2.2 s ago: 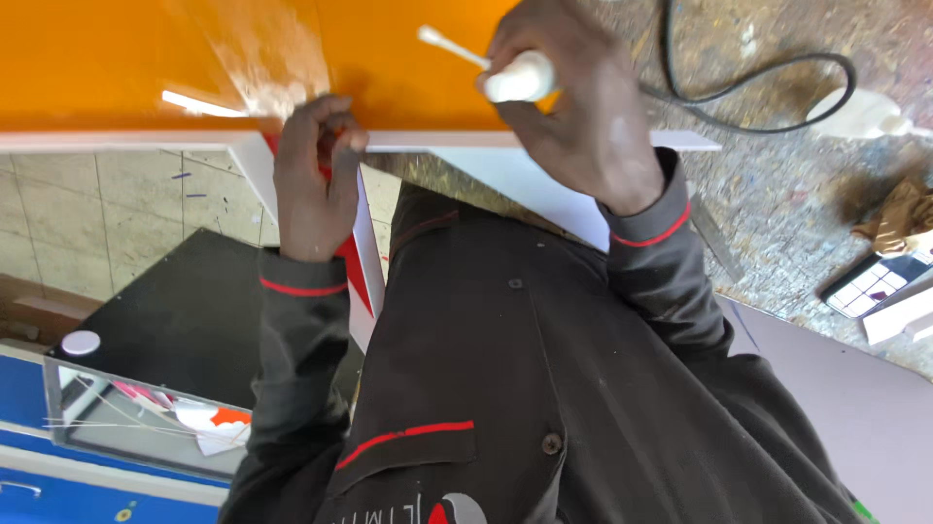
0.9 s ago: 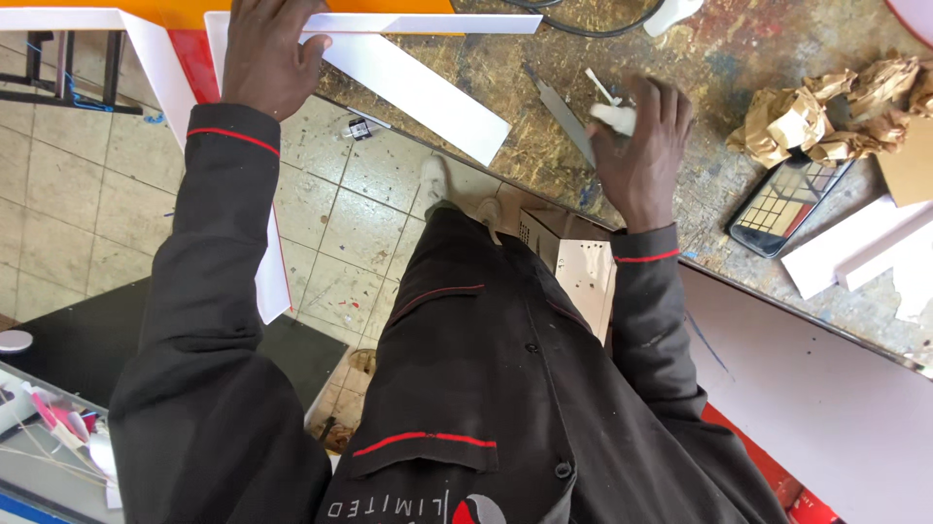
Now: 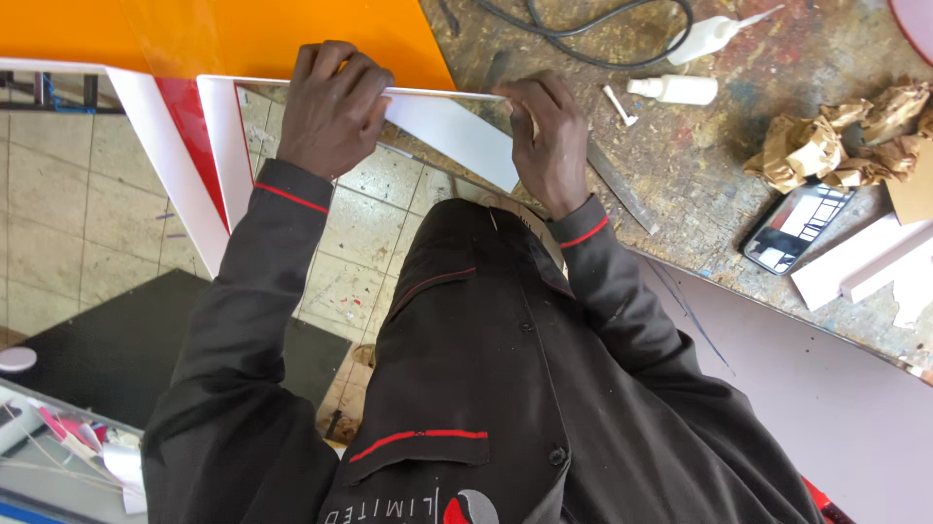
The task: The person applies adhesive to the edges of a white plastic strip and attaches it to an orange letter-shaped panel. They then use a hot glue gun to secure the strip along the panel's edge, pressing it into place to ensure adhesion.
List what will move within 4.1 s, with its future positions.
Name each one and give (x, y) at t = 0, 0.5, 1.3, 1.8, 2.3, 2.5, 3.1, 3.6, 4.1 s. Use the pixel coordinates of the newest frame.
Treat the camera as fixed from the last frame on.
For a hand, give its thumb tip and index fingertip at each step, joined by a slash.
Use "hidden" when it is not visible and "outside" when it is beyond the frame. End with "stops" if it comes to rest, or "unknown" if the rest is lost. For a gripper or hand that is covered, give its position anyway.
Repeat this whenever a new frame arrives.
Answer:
long white plastic edging strip: (391, 92) (379, 106) (354, 111) (355, 105) (359, 102) (362, 98) (360, 102) stops
left hand: (380, 90)/(380, 85) (378, 96)/(371, 100) (358, 99)/(346, 108) (353, 95)/(342, 104) (362, 89)/(344, 96) (353, 97)/(342, 102) (321, 100)/(344, 94) (313, 107)/(341, 96) (314, 109)/(342, 102)
right hand: (520, 99)/(497, 92) (487, 122)/(485, 120) (463, 105)/(462, 114) (454, 116)/(461, 121) (469, 116)/(465, 131) (481, 97)/(452, 86) (472, 122)/(455, 131) (457, 106)/(454, 110) (448, 118)/(450, 114)

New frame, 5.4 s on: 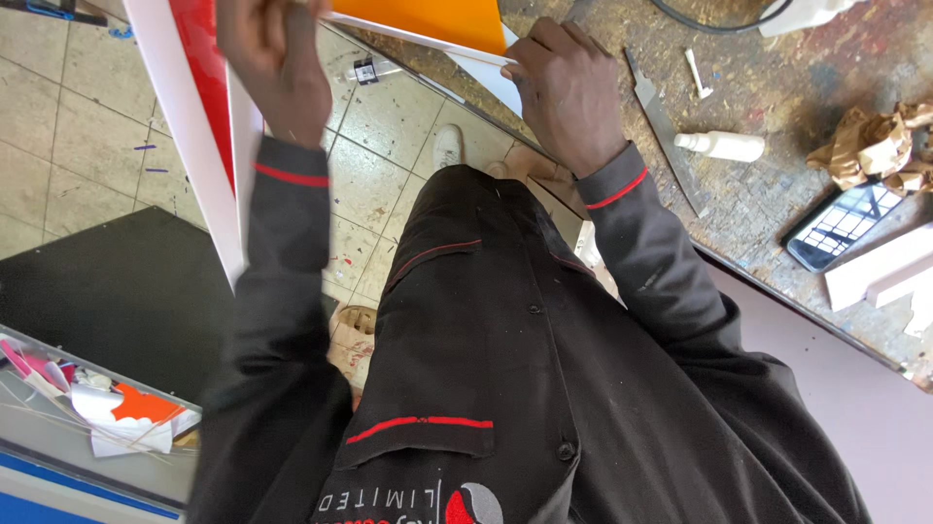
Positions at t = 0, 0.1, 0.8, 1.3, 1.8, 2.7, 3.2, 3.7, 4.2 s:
long white plastic edging strip: (408, 36) (412, 35) (425, 42) (434, 47) (499, 70) (435, 52) (421, 43) (413, 49) (416, 50)
left hand: outside (305, 45)/(332, 44) (439, 62)/(449, 65) (432, 68)/(425, 66) (462, 77)/(492, 57) (524, 100)/(532, 67) (532, 98)/(540, 60) (534, 105)/(542, 66) (526, 104)/(531, 73)
right hand: (510, 68)/(513, 59) (513, 63)/(511, 51) (533, 76)/(535, 67) (538, 75)/(539, 74) (537, 75)/(533, 57) (540, 78)/(539, 63) (548, 76)/(543, 69) (547, 75)/(540, 69) (561, 108)/(557, 48)

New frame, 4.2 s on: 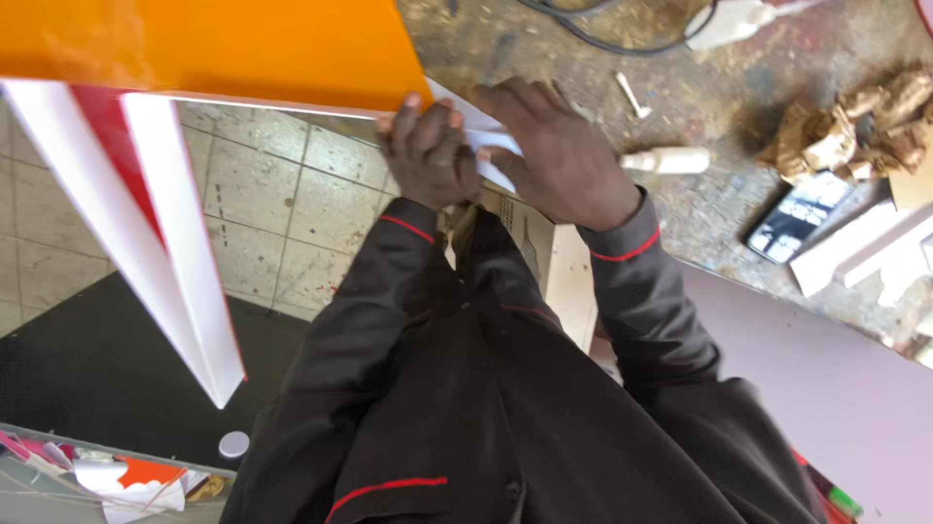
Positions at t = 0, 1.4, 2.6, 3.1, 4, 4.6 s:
small white spray bottle: (669, 160) (531, 47) (439, 63) (431, 74) outside outside
long white plastic edging strip: (335, 111) (320, 111) (304, 101) (320, 116) stops
left hand: (461, 143)/(457, 117) (459, 138)/(460, 113) (450, 127)/(455, 97) (465, 130)/(463, 108) (467, 152)/(459, 122) (452, 145)/(455, 120)
right hand: (490, 153)/(474, 97) (521, 4)/(512, 55) (426, 43)/(442, 71) (421, 42)/(435, 75) outside outside

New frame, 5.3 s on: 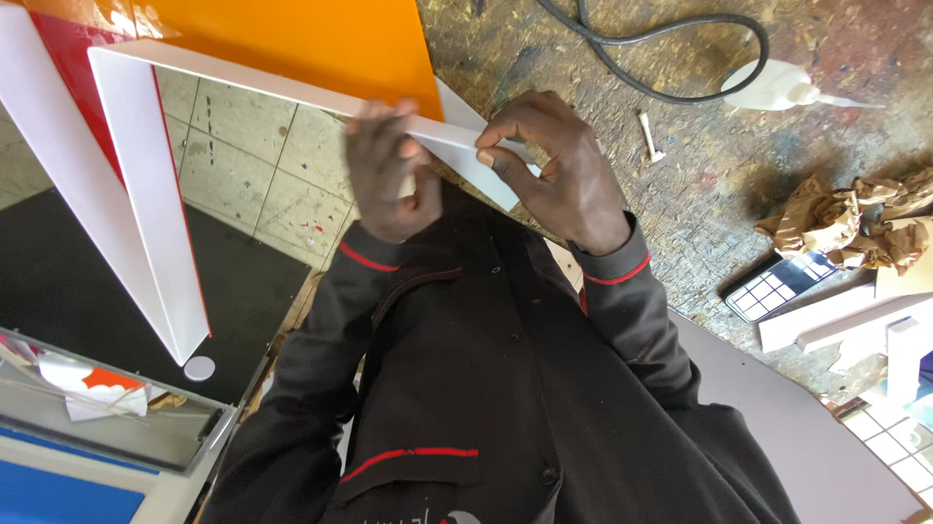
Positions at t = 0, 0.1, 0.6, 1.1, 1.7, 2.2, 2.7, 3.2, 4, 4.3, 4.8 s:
long white plastic edging strip: (328, 99) (323, 102) (309, 98) (307, 98) (310, 114) (312, 99) (316, 100) stops
left hand: (418, 158)/(408, 139) (374, 139)/(382, 137) (403, 130)/(411, 126) (384, 133)/(412, 116) (402, 139)/(424, 145) (405, 133)/(420, 134) (410, 136)/(420, 133) (412, 138)/(421, 139) stops

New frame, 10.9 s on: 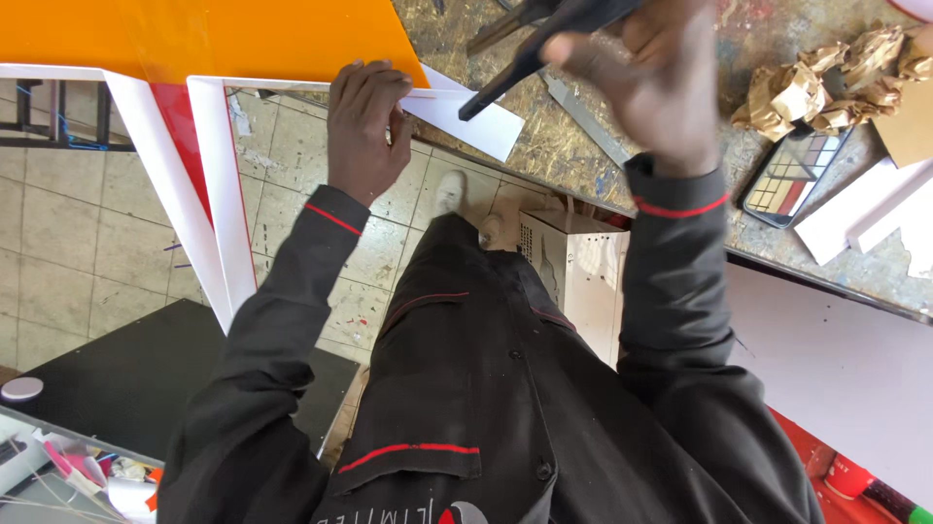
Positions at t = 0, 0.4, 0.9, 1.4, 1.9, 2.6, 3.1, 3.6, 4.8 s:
long white plastic edging strip: (324, 87) (307, 67) (291, 58) (303, 77) (302, 83) (311, 78) (314, 77) (313, 78) (315, 89)
black corded heating tool: (569, 26) (499, 70) (465, 76) (437, 51) (421, 44) (419, 47) (415, 36) (407, 29) (411, 58)
left hand: (395, 106)/(409, 89) (403, 93)/(406, 89) (401, 76)/(409, 81) (412, 104)/(416, 97) (406, 107)/(430, 70) (429, 122)/(445, 27) (429, 118)/(445, 24) (429, 118)/(443, 19) (435, 118)/(446, 37)
right hand: (527, 55)/(560, 19) (458, 107)/(466, 26) (423, 83)/(455, 24) (421, 32)/outside (402, 37)/(403, 3) (410, 32)/(409, 2) (405, 22)/outside (398, 15)/outside (387, 72)/(400, 24)

